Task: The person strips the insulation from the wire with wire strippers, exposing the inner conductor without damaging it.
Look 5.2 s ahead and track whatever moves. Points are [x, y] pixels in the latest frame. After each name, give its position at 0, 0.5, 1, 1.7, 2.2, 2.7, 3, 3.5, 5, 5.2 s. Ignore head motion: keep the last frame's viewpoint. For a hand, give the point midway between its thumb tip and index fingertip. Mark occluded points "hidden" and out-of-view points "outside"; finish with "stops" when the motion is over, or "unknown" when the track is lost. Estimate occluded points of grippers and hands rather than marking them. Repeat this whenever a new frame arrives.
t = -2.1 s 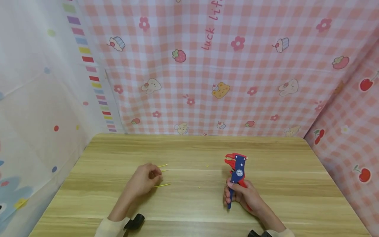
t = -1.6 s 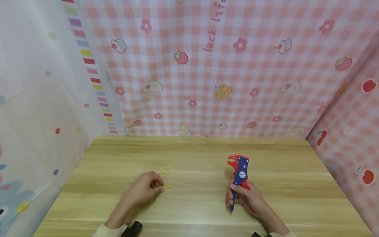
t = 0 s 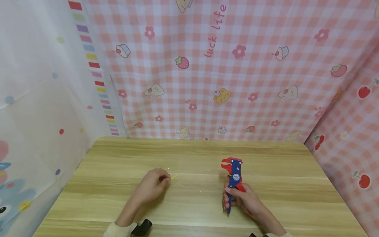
red and blue wire stripper: [235, 179] [234, 176] [231, 177] [227, 178] [226, 179] [224, 181] [222, 182] stops
short yellow wire: [169, 179] [173, 177] [179, 175] [186, 172] [191, 169] [194, 168] [195, 168] [198, 170] stops
left hand: [170, 177] [175, 176] [180, 173] [187, 169] [192, 167] [194, 166] [194, 166] [194, 168] stops
right hand: [222, 186] [221, 183] [219, 184] [216, 186] [215, 187] [213, 189] [211, 191] [210, 191] stops

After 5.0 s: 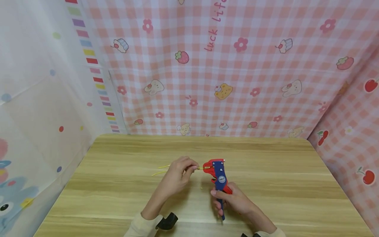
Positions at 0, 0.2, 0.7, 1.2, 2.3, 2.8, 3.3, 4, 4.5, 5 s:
red and blue wire stripper: [221, 181] [222, 181] [221, 180] [220, 181] [222, 180] [220, 180] [227, 177] [237, 174] [244, 172] [250, 169]
short yellow wire: [198, 169] [198, 168] [197, 169] [196, 168] [196, 169] [191, 167] [183, 169] [171, 173] [165, 178] [163, 180]
left hand: [197, 166] [197, 167] [196, 167] [196, 166] [196, 167] [193, 166] [185, 168] [171, 172] [166, 176] [165, 179]
right hand: [210, 190] [210, 190] [210, 190] [209, 192] [210, 189] [209, 189] [214, 184] [224, 180] [234, 180] [242, 179]

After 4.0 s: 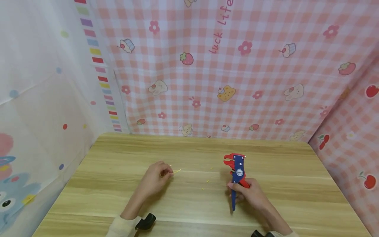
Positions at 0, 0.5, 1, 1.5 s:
red and blue wire stripper: [239, 175] [246, 174] [251, 171] [257, 170]
short yellow wire: [172, 173] [166, 178] stops
left hand: [173, 172] [168, 177] stops
right hand: [226, 181] [236, 182] [243, 180] [249, 176]

